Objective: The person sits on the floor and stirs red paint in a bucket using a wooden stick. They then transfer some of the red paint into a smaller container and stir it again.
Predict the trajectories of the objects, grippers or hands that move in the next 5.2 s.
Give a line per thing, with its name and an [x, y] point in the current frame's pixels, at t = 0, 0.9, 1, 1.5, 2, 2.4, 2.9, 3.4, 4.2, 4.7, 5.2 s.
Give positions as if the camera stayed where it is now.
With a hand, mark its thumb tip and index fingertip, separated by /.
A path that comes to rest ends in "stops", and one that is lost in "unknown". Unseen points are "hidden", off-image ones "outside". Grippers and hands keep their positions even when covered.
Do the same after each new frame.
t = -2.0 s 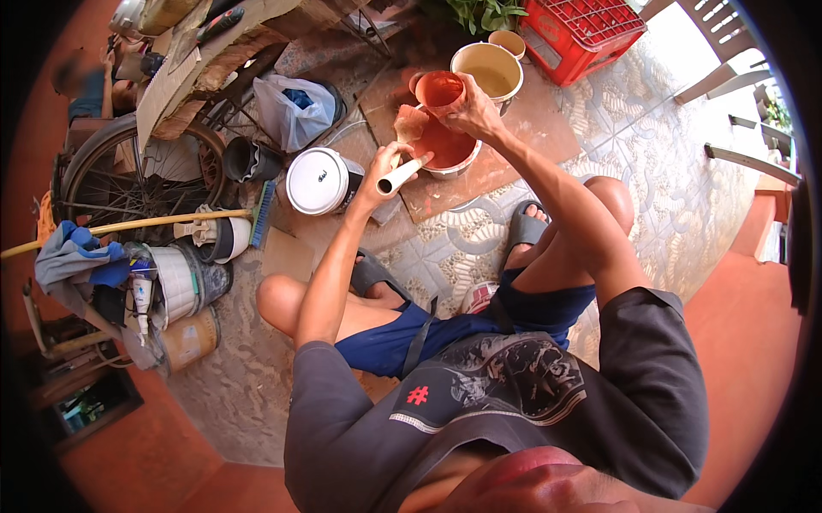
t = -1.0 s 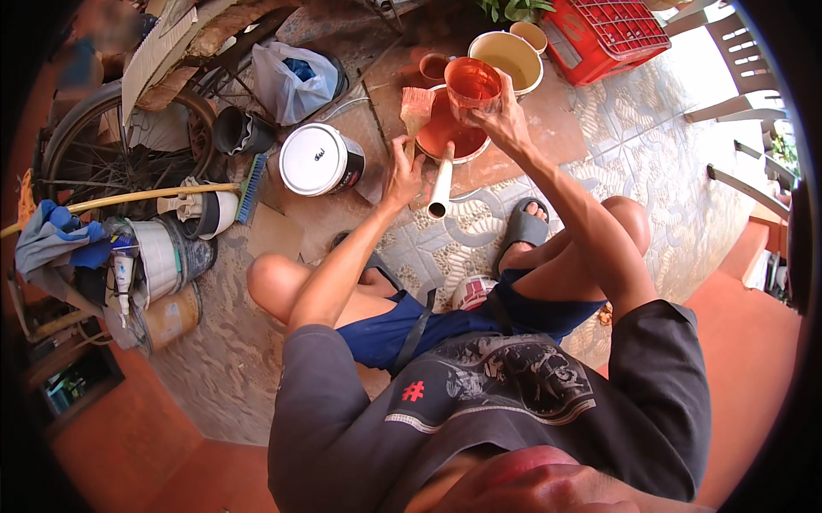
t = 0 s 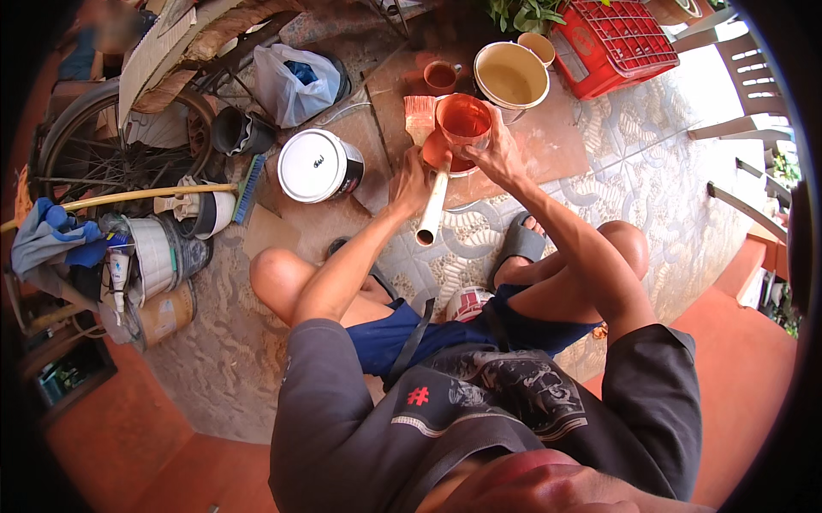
paint-stained paintbrush: [419, 126] [414, 127] [414, 129] [404, 126] [400, 160] [402, 162] [410, 143] [408, 137] stops
small red paint cup: [462, 122] [513, 122] [523, 140] [515, 148] [475, 182] stops
hollow cream stirring stick: [435, 201] [435, 201] [435, 201] [435, 201] [435, 201] [444, 166] [468, 134] [452, 138] [465, 143] [458, 138] [455, 143]
left hand: [441, 166]/[416, 151] [409, 152]/[407, 124] [407, 146]/[410, 118] [399, 146]/[412, 130] [402, 130]/[414, 108] [392, 130]/[400, 112] [423, 133]/[431, 116] [400, 139]/[402, 122] [405, 144]/[412, 124] stops
right hand: [458, 146]/[479, 103] [515, 137]/[545, 103] [526, 149]/[556, 120] [511, 156]/[540, 136] [493, 199]/[483, 167] [448, 165]/[444, 153] [458, 142]/[461, 138] [447, 141]/[453, 135] [462, 146]/[468, 140] [457, 140]/[465, 137] [454, 145]/[463, 140]

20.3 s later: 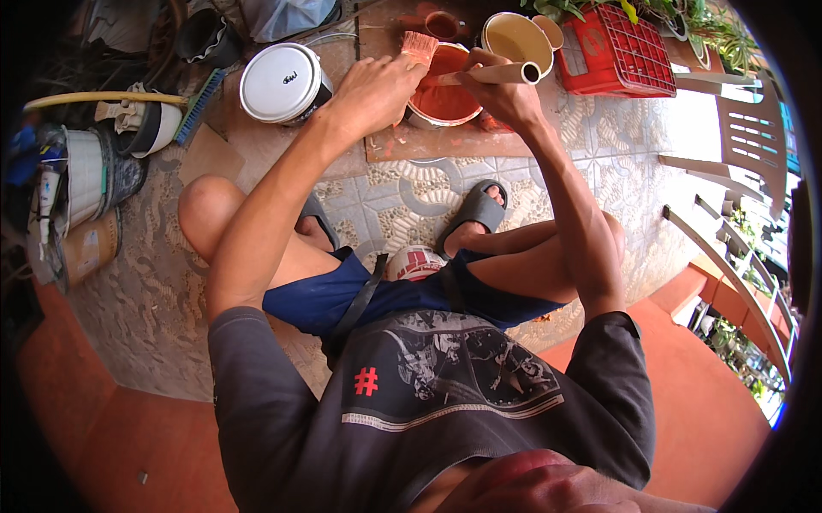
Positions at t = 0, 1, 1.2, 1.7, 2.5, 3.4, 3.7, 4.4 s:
paint-stained paintbrush: [415, 60] [403, 105] [419, 68] [410, 101] [415, 66] stops
hollow cream stirring stick: [485, 76] [457, 101] [481, 70] [450, 93] [478, 74] [469, 82] [454, 78] [466, 82]
left hand: [401, 88]/[419, 69] [398, 92]/[403, 79] [407, 89]/[418, 70] [408, 92]/[413, 81] [408, 95]/[417, 77] [406, 95]/[414, 79] [409, 95]/[418, 78] [411, 97]/[421, 79]
right hand: [460, 76]/[472, 76] [466, 78]/[472, 73] [465, 68]/[466, 56] [471, 73]/[475, 69] [471, 78]/[477, 74] [472, 69]/[478, 67] [468, 68]/[462, 55] [467, 78]/[472, 76]

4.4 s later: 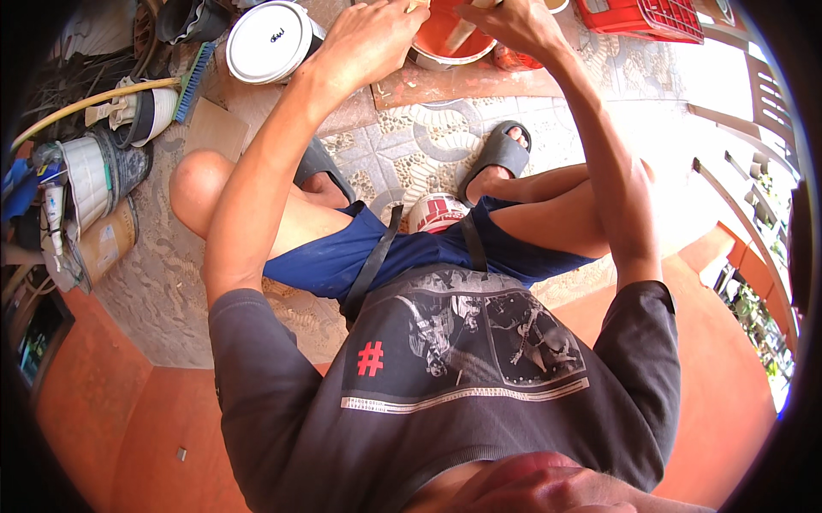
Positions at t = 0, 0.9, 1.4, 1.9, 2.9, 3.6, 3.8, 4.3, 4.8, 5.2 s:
hollow cream stirring stick: [473, 15] [484, 8] [444, 23] [469, 12] [484, 3] outside outside outside outside outside
right hand: [473, 10]/[479, 8] [486, 5]/[496, 1] [455, 4]/outside [459, 7]/outside [472, 11]/outside [455, 6]/[455, 1] [488, 1]/outside [482, 2]/outside [482, 10]/[490, 3] [472, 6]/outside

